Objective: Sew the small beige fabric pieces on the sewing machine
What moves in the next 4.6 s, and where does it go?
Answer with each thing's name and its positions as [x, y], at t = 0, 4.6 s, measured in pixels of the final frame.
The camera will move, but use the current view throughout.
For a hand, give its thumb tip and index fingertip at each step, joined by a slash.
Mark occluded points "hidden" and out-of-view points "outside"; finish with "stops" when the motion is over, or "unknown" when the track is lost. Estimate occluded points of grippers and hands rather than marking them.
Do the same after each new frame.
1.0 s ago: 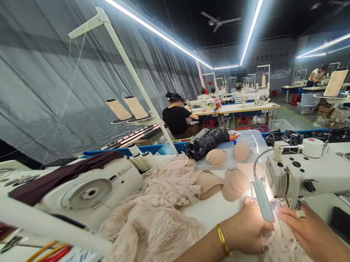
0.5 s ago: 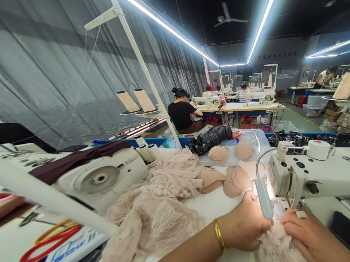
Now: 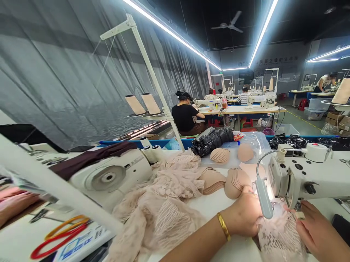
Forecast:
beige lace piece with bra cup: [279, 231] [269, 214]
right hand: [298, 220]/[286, 212] [289, 220]/[285, 213]

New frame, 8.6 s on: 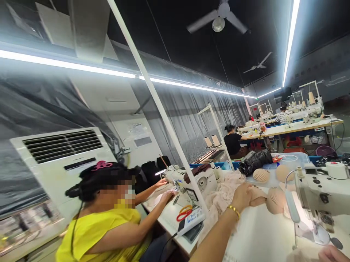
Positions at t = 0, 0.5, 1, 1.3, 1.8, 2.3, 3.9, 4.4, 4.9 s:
beige foam bra cup: [256, 195] [254, 193] [300, 255] outside [282, 232] [299, 248] [316, 245] [313, 243] [312, 241]
left hand: [256, 189]/[254, 187] [250, 179]/[247, 178] [296, 242]/[295, 249] outside/[318, 248] [270, 231]/[267, 233] [286, 224]/[287, 224] [308, 242]/[307, 247] [310, 238]/[309, 236] [308, 231]/[305, 228]

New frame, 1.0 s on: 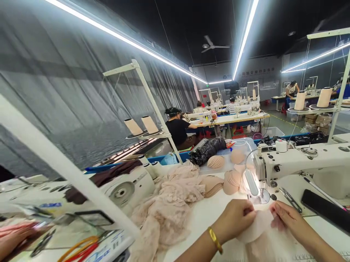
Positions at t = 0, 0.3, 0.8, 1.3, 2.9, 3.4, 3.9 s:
beige foam bra cup: [256, 226] [260, 240] [246, 214] [252, 220] [264, 210] [260, 210] [259, 209]
left hand: [253, 217]/[252, 223] [270, 248]/[267, 212] [233, 220]/[231, 224] [241, 204]/[242, 204] [259, 211]/[258, 216] [258, 207]/[257, 206] [257, 202]/[255, 201]
right hand: [272, 203]/[270, 217] [267, 234]/[270, 240] [265, 224]/[252, 216] unknown

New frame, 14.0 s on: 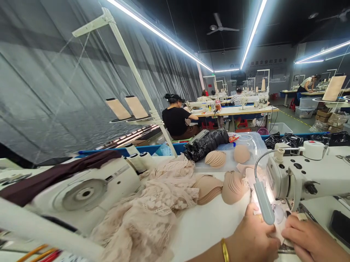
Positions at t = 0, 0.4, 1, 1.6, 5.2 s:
beige lace piece with bra cup: [249, 175] [249, 175] [241, 159] [236, 218] outside
beige foam bra cup: [276, 222] [256, 198] [253, 182] [240, 196] hidden
left hand: [273, 244]/[269, 247] [269, 230]/[265, 230] [254, 169]/[254, 161] [260, 243]/[258, 245] outside/[264, 259]
right hand: [294, 242]/[286, 247] [290, 232]/[275, 227] [287, 226]/[276, 222] [287, 225]/[277, 223] [312, 234]/[307, 235]

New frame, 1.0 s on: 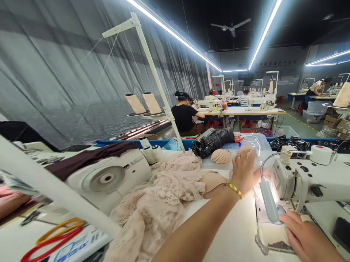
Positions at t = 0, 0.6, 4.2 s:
beige lace piece with bra cup: [246, 159] [239, 215] outside
beige foam bra cup: [257, 182] [243, 194] hidden
left hand: [258, 169]/[259, 162] [261, 241]/[259, 242] outside/[265, 254]
right hand: [288, 228]/[278, 223] [288, 228]/[278, 224] [314, 239]/[308, 239]

